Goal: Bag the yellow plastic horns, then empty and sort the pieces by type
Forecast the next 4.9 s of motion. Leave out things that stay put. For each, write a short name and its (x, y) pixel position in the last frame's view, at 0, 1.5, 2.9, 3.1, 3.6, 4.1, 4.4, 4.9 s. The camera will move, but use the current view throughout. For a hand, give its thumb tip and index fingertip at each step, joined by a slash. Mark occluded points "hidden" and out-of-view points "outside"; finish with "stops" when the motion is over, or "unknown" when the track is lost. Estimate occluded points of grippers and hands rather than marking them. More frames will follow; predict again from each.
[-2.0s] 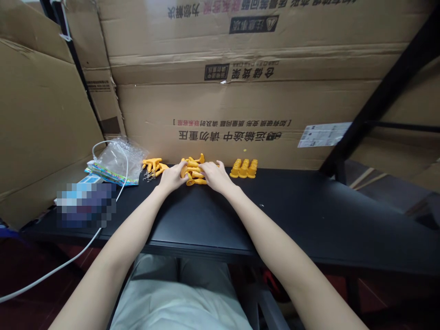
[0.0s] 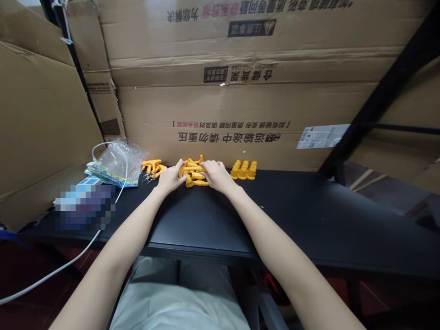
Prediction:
yellow plastic T-shaped handle piece: (183, 166) (156, 163) (152, 163) (156, 162) (159, 164) stops
yellow plastic bell-shaped cap: (206, 166) (262, 171) stops
left hand: (185, 174)/(184, 164) (161, 167)/(161, 161) (155, 169)/(158, 167) (157, 171)/(160, 165) (163, 172)/(164, 166) (169, 176)/(167, 172) (168, 175)/(168, 169) (178, 171)/(180, 158)
right hand: (203, 172)/(199, 167) (257, 180)/(257, 176) (254, 173)/(252, 170) (253, 173)/(251, 171) (227, 161)/(224, 160) (186, 187)/(187, 184) (194, 184)/(192, 179) (200, 172)/(195, 165)

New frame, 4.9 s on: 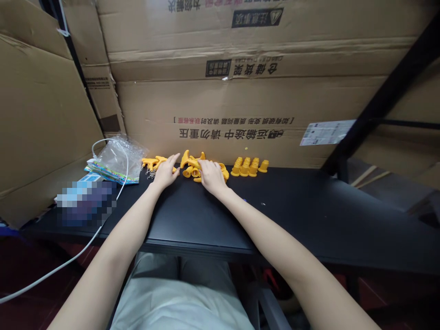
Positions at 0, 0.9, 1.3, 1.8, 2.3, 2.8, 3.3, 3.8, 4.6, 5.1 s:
yellow plastic T-shaped handle piece: (186, 159) (186, 162) (187, 162) (187, 163) (185, 164) (164, 159) (162, 158) (163, 161) (166, 162) (167, 162)
yellow plastic bell-shaped cap: (203, 165) (204, 165) (205, 165) (207, 163) (211, 162) (267, 162) (262, 171) stops
left hand: (179, 169)/(181, 155) (185, 168)/(188, 162) (187, 170)/(189, 162) (188, 172)/(190, 165) (186, 171)/(187, 165) (168, 166)/(171, 161) (164, 168)/(169, 160) (167, 171)/(169, 164) (168, 174)/(169, 168) (166, 175)/(171, 172)
right hand: (201, 170)/(196, 162) (200, 170)/(197, 163) (202, 170)/(199, 166) (205, 168)/(202, 165) (208, 166)/(206, 163) (261, 158)/(266, 158) (261, 178)/(259, 175) (254, 175)/(254, 174) (218, 163)/(215, 163) (209, 176)/(203, 172)

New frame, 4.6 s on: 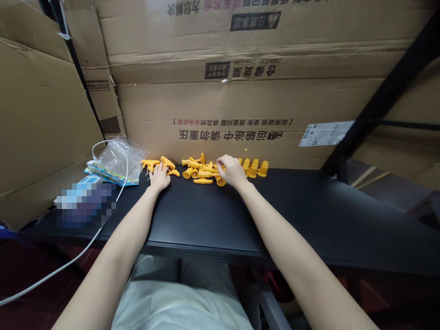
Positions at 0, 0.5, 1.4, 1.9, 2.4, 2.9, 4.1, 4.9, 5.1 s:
yellow plastic T-shaped handle piece: hidden hidden (221, 152) (207, 151) (211, 159) (186, 158) (184, 163) stops
yellow plastic bell-shaped cap: hidden hidden (205, 157) (218, 157) (224, 156) (204, 167) stops
left hand: (167, 176)/(169, 169) (166, 176)/(171, 174) (167, 172)/(169, 174) (170, 176)/(173, 170) (170, 177)/(172, 168) (186, 170)/(188, 163) (182, 174)/(185, 170) (185, 175)/(188, 165) (184, 173)/(187, 162)
right hand: (218, 164)/(215, 165) (209, 177)/(203, 174) (211, 161)/(206, 153) (208, 157)/(212, 153) (215, 153)/(220, 157) (201, 169)/(200, 165) (197, 173)/(197, 172) stops

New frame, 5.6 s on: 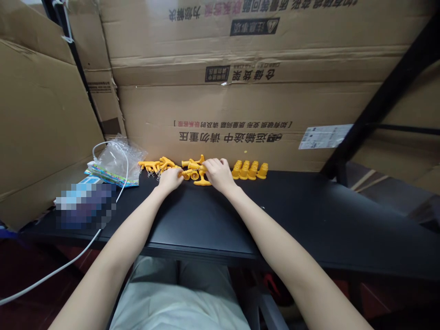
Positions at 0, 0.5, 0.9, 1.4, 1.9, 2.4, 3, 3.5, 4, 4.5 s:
yellow plastic T-shaped handle piece: (177, 171) (158, 161) (160, 165) stops
yellow plastic bell-shaped cap: (208, 165) (210, 169) (209, 170) (209, 170) (241, 155) (261, 174) stops
yellow plastic T-shaped handle piece: hidden hidden hidden hidden hidden hidden hidden hidden (167, 162) (195, 154)
yellow plastic bell-shaped cap: hidden hidden hidden hidden hidden hidden hidden (189, 178) (183, 169) (200, 174)
left hand: (182, 176)/(183, 174) (164, 172)/(164, 160) (169, 175)/(172, 166) (173, 175)/(175, 176) (176, 175)/(179, 173) (178, 175)/(181, 175) (178, 176)/(183, 176) (186, 181)/(189, 178) (180, 170)/(182, 169) (197, 179)/(199, 175)
right hand: (209, 168)/(203, 166) (211, 171)/(206, 167) (209, 173)/(205, 169) (208, 173)/(205, 170) (236, 153)/(239, 151) (258, 179)/(264, 176) (250, 164)/(249, 158) (202, 181)/(198, 177) (198, 182)/(195, 179) (196, 166)/(193, 172)

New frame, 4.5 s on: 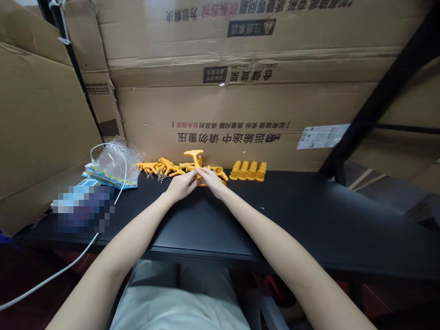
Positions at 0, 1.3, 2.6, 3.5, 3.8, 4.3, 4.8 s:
yellow plastic T-shaped handle piece: (194, 155) (185, 167) (155, 158) (162, 164) (163, 164) hidden hidden
yellow plastic bell-shaped cap: (199, 175) (205, 166) (238, 178) stops
left hand: (196, 180)/(198, 176) (185, 177)/(189, 175) (161, 169)/(162, 159) (172, 176)/(172, 167) (171, 175)/(173, 169) (174, 178)/(177, 175) (176, 179)/(177, 173)
right hand: (195, 167)/(192, 173) (207, 172)/(199, 167) (242, 179)/(244, 172) (212, 175)/(211, 172) (208, 172)/(206, 170) (186, 169)/(183, 162) (184, 169)/(181, 164)

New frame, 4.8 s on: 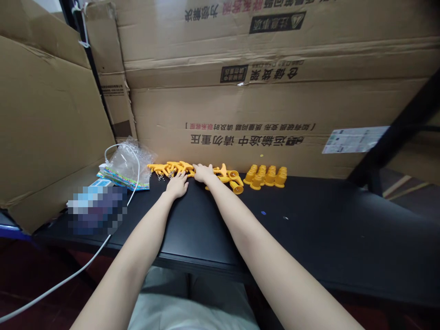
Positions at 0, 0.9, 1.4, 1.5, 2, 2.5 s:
yellow plastic T-shaped handle piece: hidden (204, 150) (193, 165) (193, 167) (196, 176) (195, 177)
yellow plastic bell-shaped cap: hidden (225, 159) (215, 176) stops
left hand: (188, 182)/(189, 175) (194, 176)/(195, 159) (192, 173)/(197, 165) (192, 174)/(198, 168) (196, 179)/(200, 175) (197, 181)/(201, 178)
right hand: (196, 172)/(193, 166) (215, 161)/(219, 155) (209, 179)/(206, 173) (210, 182)/(207, 177) (215, 179)/(212, 180) (214, 176)/(211, 176)

